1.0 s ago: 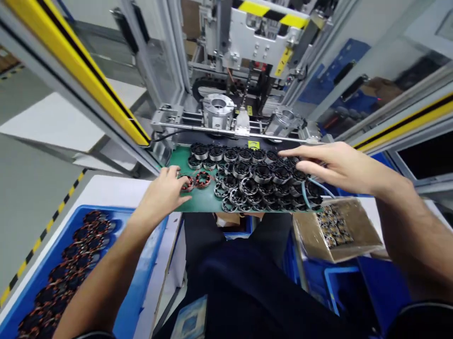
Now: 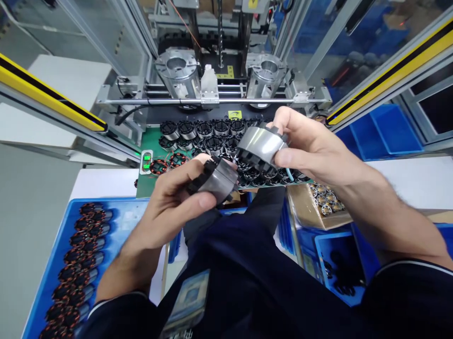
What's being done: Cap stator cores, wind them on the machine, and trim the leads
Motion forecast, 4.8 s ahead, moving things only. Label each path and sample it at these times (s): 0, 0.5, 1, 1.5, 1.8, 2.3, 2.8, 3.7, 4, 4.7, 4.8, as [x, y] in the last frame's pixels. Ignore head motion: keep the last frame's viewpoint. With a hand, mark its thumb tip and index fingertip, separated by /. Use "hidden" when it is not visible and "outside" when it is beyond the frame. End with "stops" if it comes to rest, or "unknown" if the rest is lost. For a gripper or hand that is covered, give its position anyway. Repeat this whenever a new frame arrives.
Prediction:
unwound steel stator core with black caps: [260, 149] [264, 168] [251, 173] [239, 176] [267, 72] [276, 53] [271, 55] [270, 65] stops
unwound steel stator core with black caps: [216, 180] [226, 207] [228, 201] [223, 202] [204, 183] [176, 198] [191, 197] [179, 179] [180, 185] [167, 146] [167, 81]
left hand: [214, 202]/[204, 204] [236, 232]/[212, 229] [232, 211]/[229, 215] [220, 209]/[220, 209] [202, 185]/[212, 184] [177, 202]/[179, 189] [189, 200]/[194, 190] [155, 173]/[198, 172] [151, 178]/[208, 179] [161, 181]/[172, 176] [134, 183]/[133, 185]
right hand: [270, 159]/[275, 145] [282, 200]/[253, 142] [242, 150]/[239, 157] [248, 179]/[230, 159] [264, 83]/[271, 55] [266, 73]/[269, 51] [270, 69]/[268, 52] [189, 200]/[166, 173] [178, 201]/[175, 184] [169, 152]/[168, 132] [172, 100]/[164, 72]

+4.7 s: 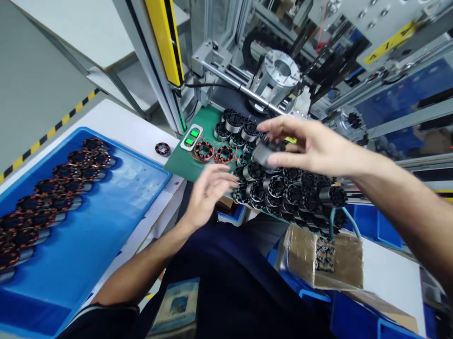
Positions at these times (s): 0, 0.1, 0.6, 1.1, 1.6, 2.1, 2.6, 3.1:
unwound steel stator core with black caps: [265, 153] [288, 87] [291, 56] [287, 55] [288, 56] [285, 60] [283, 64] [283, 64]
left hand: [223, 178]/[223, 171] [182, 157]/[173, 156] [174, 150]/[168, 151] [173, 152]/[170, 154] [176, 152]/[172, 154] [175, 152]/[171, 154] [172, 149]/[163, 150] [178, 150]/[175, 147]
right hand: [266, 162]/[261, 135] [279, 105]/[284, 75] [277, 76]/[286, 49] [280, 65]/[292, 55] [279, 72]/[289, 51] [246, 19]/[250, 48] outside/[291, 25] [327, 88]/[328, 89]

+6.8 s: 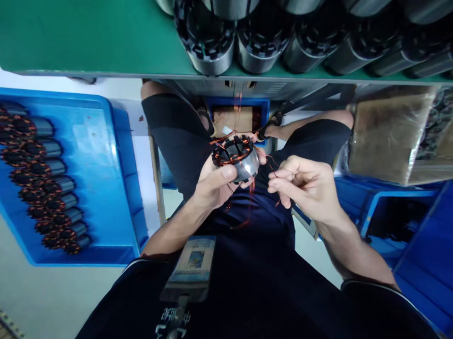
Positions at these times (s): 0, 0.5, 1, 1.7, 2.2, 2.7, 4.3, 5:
copper-wound stator with wire leads: [236, 158] [240, 165] [233, 170] [249, 207] [254, 184] [244, 186] [270, 187] [280, 211]
left hand: [233, 171]/[251, 141] [251, 214]/[245, 144] [269, 192]/[256, 161] [276, 235]/[276, 187] [277, 220]/[266, 156] [277, 212]/[258, 168] [260, 220]/[261, 179] [278, 215]/[275, 215]
right hand: [266, 188]/[278, 184] [275, 190]/[298, 214] [262, 189]/[272, 204] [292, 189]/[299, 182] [298, 235]/[287, 218] [307, 214]/[300, 186] [286, 187]/[300, 201] [280, 221]/[297, 230]

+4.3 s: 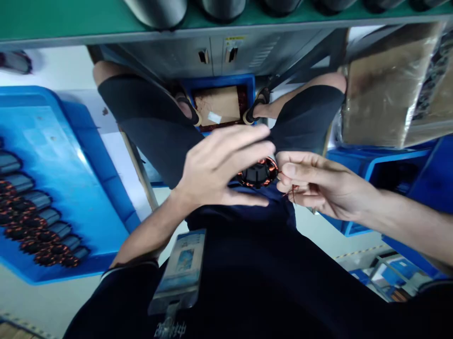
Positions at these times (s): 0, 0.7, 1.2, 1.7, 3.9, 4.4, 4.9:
copper-wound stator with wire leads: [256, 171] [261, 194] [95, 166] hidden hidden hidden hidden
copper-wound stator with wire leads: hidden hidden hidden hidden [167, 142] [151, 116] hidden
left hand: [254, 209]/[250, 163] [273, 200]/[270, 200] [50, 163]/[140, 144] outside [245, 208]/[223, 101] [175, 103]/[189, 103] unknown
right hand: [276, 168]/[295, 182] [275, 207]/[294, 212] unknown

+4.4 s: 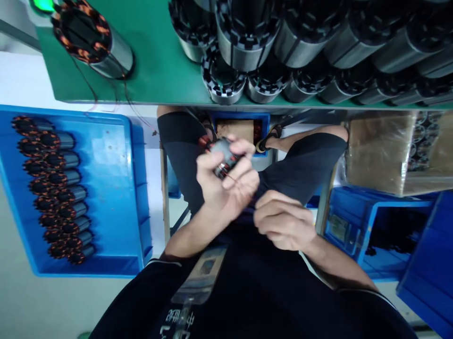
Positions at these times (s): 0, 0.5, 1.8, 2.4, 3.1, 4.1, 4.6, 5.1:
copper-wound stator with wire leads: [222, 157] hidden [235, 172] [229, 166] [239, 170] [253, 209] [252, 198] [252, 206]

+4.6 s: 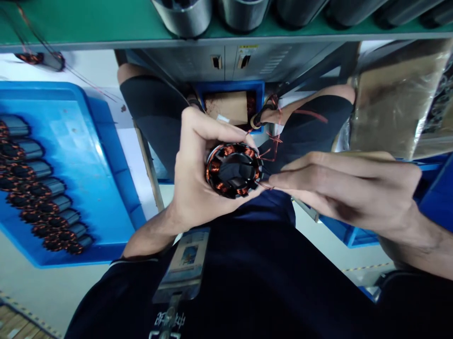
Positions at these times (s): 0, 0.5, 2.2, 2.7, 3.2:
copper-wound stator with wire leads: [234, 169] [231, 180] [222, 190] [259, 157] [265, 184]
left hand: [276, 192]/[250, 146] [266, 182]/[252, 149] [283, 214]/[248, 167] [211, 158]/[233, 199] [284, 186]/[278, 192]
right hand: [273, 188]/[270, 180] [278, 206]/[267, 185] [255, 177]/[263, 181] [267, 180]/[290, 180] unknown

